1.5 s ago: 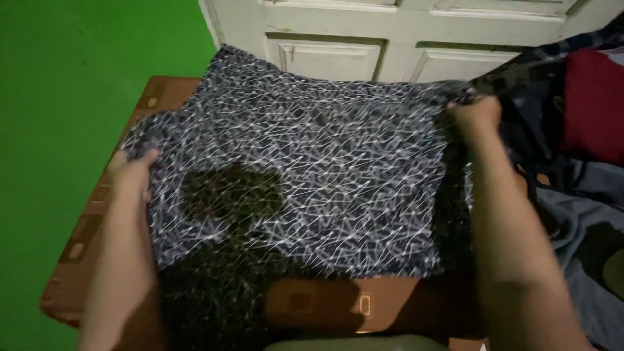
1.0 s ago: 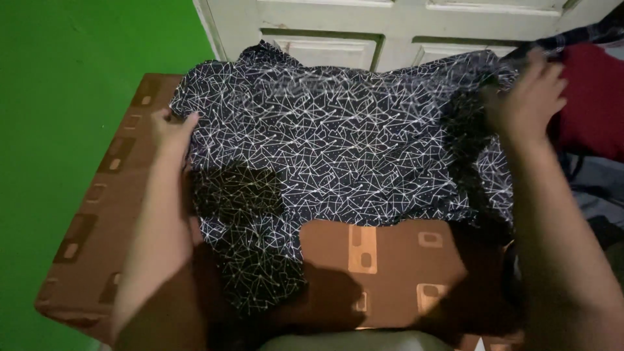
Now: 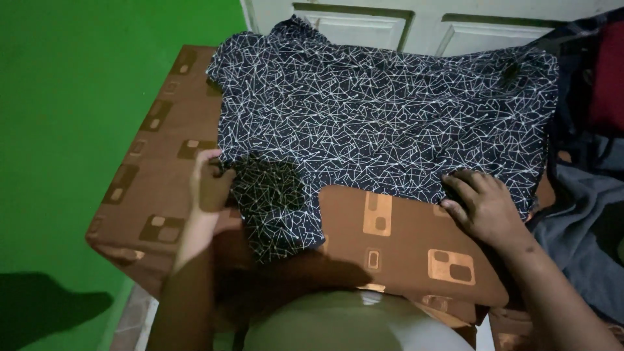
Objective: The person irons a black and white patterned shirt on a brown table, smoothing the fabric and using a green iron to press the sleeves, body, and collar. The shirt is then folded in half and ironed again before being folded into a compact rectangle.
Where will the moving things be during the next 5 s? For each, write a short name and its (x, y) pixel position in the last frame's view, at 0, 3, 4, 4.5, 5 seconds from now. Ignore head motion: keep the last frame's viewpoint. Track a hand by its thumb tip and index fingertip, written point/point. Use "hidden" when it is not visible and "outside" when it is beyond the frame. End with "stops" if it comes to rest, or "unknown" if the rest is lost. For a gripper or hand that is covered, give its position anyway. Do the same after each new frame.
green clothes iron: hidden (327, 147) (330, 144) (330, 146) (313, 156)
left hand: (232, 174)/(223, 153) (282, 217)/(275, 208) (327, 226)/(329, 219) (330, 249)/(327, 245) (334, 241)/(331, 241)
right hand: (444, 203)/(443, 175) (324, 138)/(323, 115) (315, 129)/(333, 111) (315, 133)/(329, 115) (305, 143)/(311, 121)

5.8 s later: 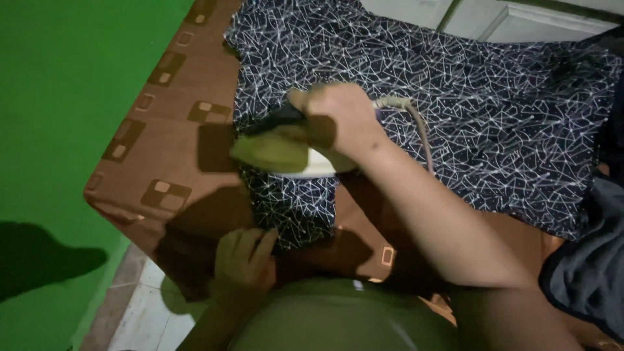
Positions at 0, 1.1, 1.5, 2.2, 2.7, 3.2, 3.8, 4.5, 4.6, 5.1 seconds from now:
black and white patterned shirt: (405, 117) (405, 117) (399, 100) (405, 112) (400, 108) (400, 105) (403, 108) (407, 116) stops
green clothes iron: (295, 146) (346, 162) (395, 165) (305, 166) (303, 176) (290, 152) (299, 211) (327, 221) (328, 218) (317, 153)
left hand: (263, 248)/(275, 230) (236, 107)/(231, 115) (255, 49)/(244, 59) (246, 71)/(238, 41) (245, 70)/(238, 41) (244, 68)/(239, 42) (243, 71)/(240, 48) (249, 145)/(240, 138) (245, 148)/(236, 133) (283, 249)/(279, 222)
right hand: (276, 118)/(302, 115) (335, 155)/(361, 131) (396, 164)/(428, 144) (293, 139)/(307, 140) (288, 158)/(309, 156) (273, 129)/(298, 130) (295, 205)/(308, 186) (332, 223)/(349, 195) (331, 219)/(351, 189) (298, 136)/(331, 130)

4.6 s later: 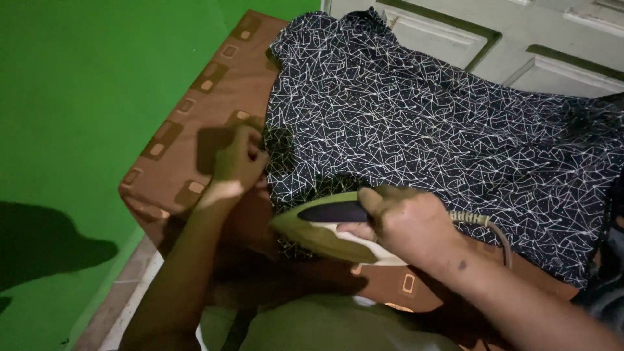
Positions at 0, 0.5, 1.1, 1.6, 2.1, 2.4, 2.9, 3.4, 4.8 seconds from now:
green clothes iron: (343, 230) (338, 167) (315, 171) (322, 221) (326, 240) (303, 221) (341, 182) (298, 123) (298, 106)
left hand: (267, 158)/(260, 143) (295, 257)/(294, 231) (284, 251)/(292, 237) (260, 239)/(253, 245) (222, 148)/(211, 135) (217, 148)/(209, 137) (222, 148)/(214, 138) (218, 149)/(211, 139) (216, 148)/(207, 140)
right hand: (346, 231)/(367, 204) (322, 149)/(352, 147) (311, 139)/(328, 145) (307, 214)/(330, 192) (328, 242)/(339, 211) (301, 228)/(309, 191) (335, 172)/(359, 156) (289, 107)/(310, 90) (292, 83)/(308, 75)

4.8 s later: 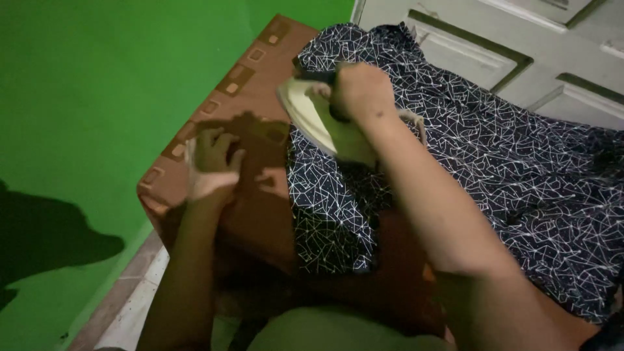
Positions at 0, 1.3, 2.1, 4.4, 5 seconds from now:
black and white patterned shirt: (453, 171) (453, 171) (453, 171) (554, 268) (418, 238)
green clothes iron: (330, 117) (397, 265) (384, 181) outside outside
left hand: (240, 149)/(233, 139) (273, 169)/(278, 156) (329, 249)/(324, 196) outside/(338, 349) (261, 241)/(253, 241)
right hand: (327, 94)/(344, 88) (415, 267)/(433, 249) (389, 166)/(414, 153) (563, 332)/(623, 328) outside

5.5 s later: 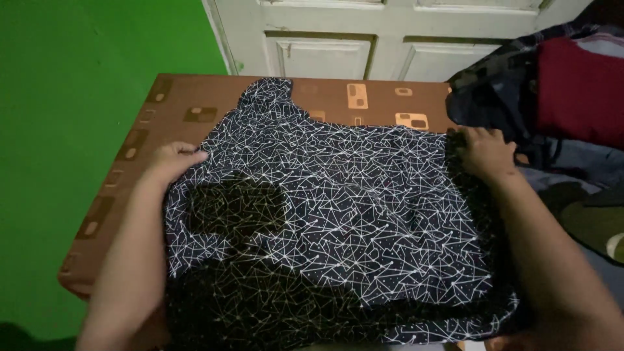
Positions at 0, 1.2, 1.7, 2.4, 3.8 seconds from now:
black and white patterned shirt: (327, 224) (309, 208) (307, 223) (316, 214) (312, 202)
left hand: (206, 155)/(194, 151) (304, 346)/(310, 301) outside/(279, 337) (239, 111)/(232, 103) (240, 77)/(234, 62)
right hand: (457, 148)/(463, 128) (459, 242)/(481, 203) (463, 272)/(454, 238) (427, 136)/(430, 121) (420, 128)/(423, 117)

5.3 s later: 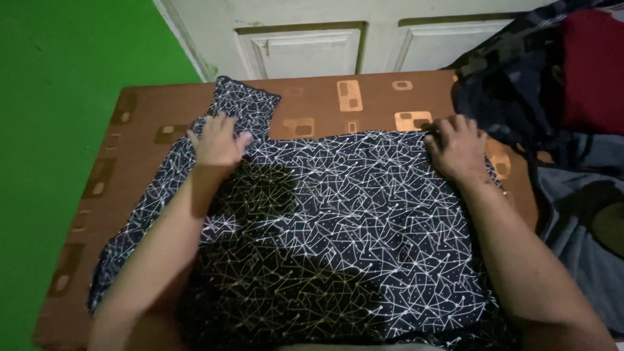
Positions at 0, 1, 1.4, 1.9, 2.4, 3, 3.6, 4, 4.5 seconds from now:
green clothes iron: (609, 228) (609, 228) (609, 228) (609, 228) outside (459, 172) (479, 154) (485, 162) (477, 157)
left hand: (247, 131)/(235, 120) (198, 143)/(192, 133) (245, 156)/(232, 134) (263, 161)/(244, 133) (302, 174)/(297, 149) (297, 170)/(294, 145) (296, 163)/(292, 146) stops
right hand: (428, 139)/(434, 127) (443, 132)/(457, 126) (414, 180)/(423, 149) unknown

